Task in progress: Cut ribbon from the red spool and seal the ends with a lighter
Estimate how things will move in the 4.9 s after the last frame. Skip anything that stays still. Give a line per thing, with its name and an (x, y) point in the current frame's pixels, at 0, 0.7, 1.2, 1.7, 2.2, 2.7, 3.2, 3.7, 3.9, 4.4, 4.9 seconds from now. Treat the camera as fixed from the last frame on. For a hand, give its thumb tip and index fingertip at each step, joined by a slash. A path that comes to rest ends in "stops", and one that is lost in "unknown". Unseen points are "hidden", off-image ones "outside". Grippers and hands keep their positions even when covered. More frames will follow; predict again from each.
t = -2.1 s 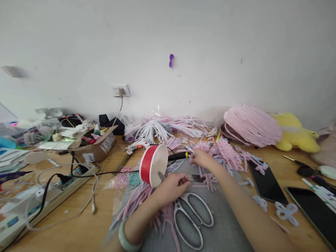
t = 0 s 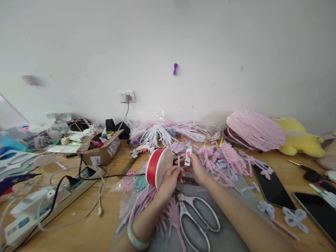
white patterned lighter: (188, 157) (188, 159) (188, 158) (186, 165) stops
right hand: (185, 154)/(182, 160) (180, 158)/(183, 163) (183, 154)/(181, 159) (185, 154)/(186, 171) stops

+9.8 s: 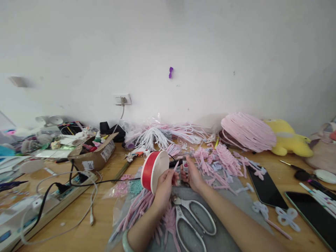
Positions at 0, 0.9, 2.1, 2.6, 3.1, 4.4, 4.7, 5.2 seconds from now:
white patterned lighter: (185, 167) (183, 163) (182, 169) (182, 169) (181, 169) (182, 169) (186, 165) (197, 159)
left hand: (175, 169)/(177, 175) (176, 174)/(179, 169) (176, 171)/(177, 176) (178, 170)/(178, 176) (179, 169)/(179, 177) (178, 168)/(178, 178) (179, 170)/(178, 180) (160, 204)/(159, 213)
right hand: (186, 156)/(181, 168) (180, 171)/(182, 171) (180, 160)/(184, 172) unknown

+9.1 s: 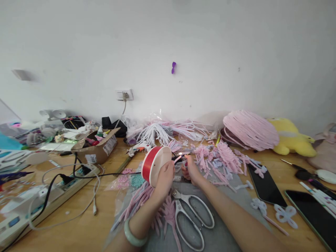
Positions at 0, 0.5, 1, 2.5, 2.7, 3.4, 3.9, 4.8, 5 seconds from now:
left hand: (175, 160)/(173, 169) (175, 161)/(172, 170) (174, 161)/(172, 169) (175, 168)/(175, 168) (176, 168)/(175, 168) (179, 164)/(175, 167) (180, 166)/(175, 170) stops

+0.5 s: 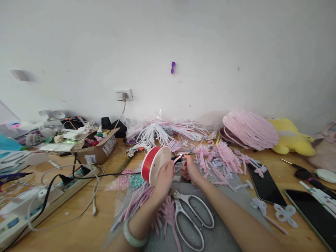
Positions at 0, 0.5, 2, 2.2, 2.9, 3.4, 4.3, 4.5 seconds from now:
left hand: (174, 160)/(172, 170) (174, 161)/(172, 169) (175, 168)/(174, 168) (175, 168)/(175, 168) (179, 164)/(175, 167) (180, 166)/(175, 170) stops

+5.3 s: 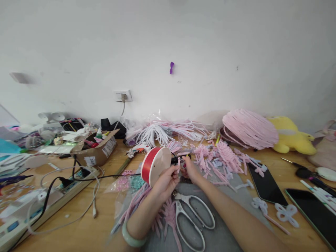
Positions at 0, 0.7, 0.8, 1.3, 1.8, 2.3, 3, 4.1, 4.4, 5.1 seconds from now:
white patterned lighter: (185, 161) (187, 158) (188, 153) (195, 152) (190, 152) (185, 157) (186, 163) (186, 163) (186, 163) (188, 161)
short pink pipe cleaner piece: (178, 165) (189, 190) hidden hidden hidden hidden hidden hidden hidden hidden
left hand: (181, 166)/(177, 171) (183, 193)/(181, 196) (171, 197)/(171, 202) (154, 208)/(157, 204) (190, 174)/(190, 180) (179, 161)/(181, 164) (180, 163)/(180, 169) stops

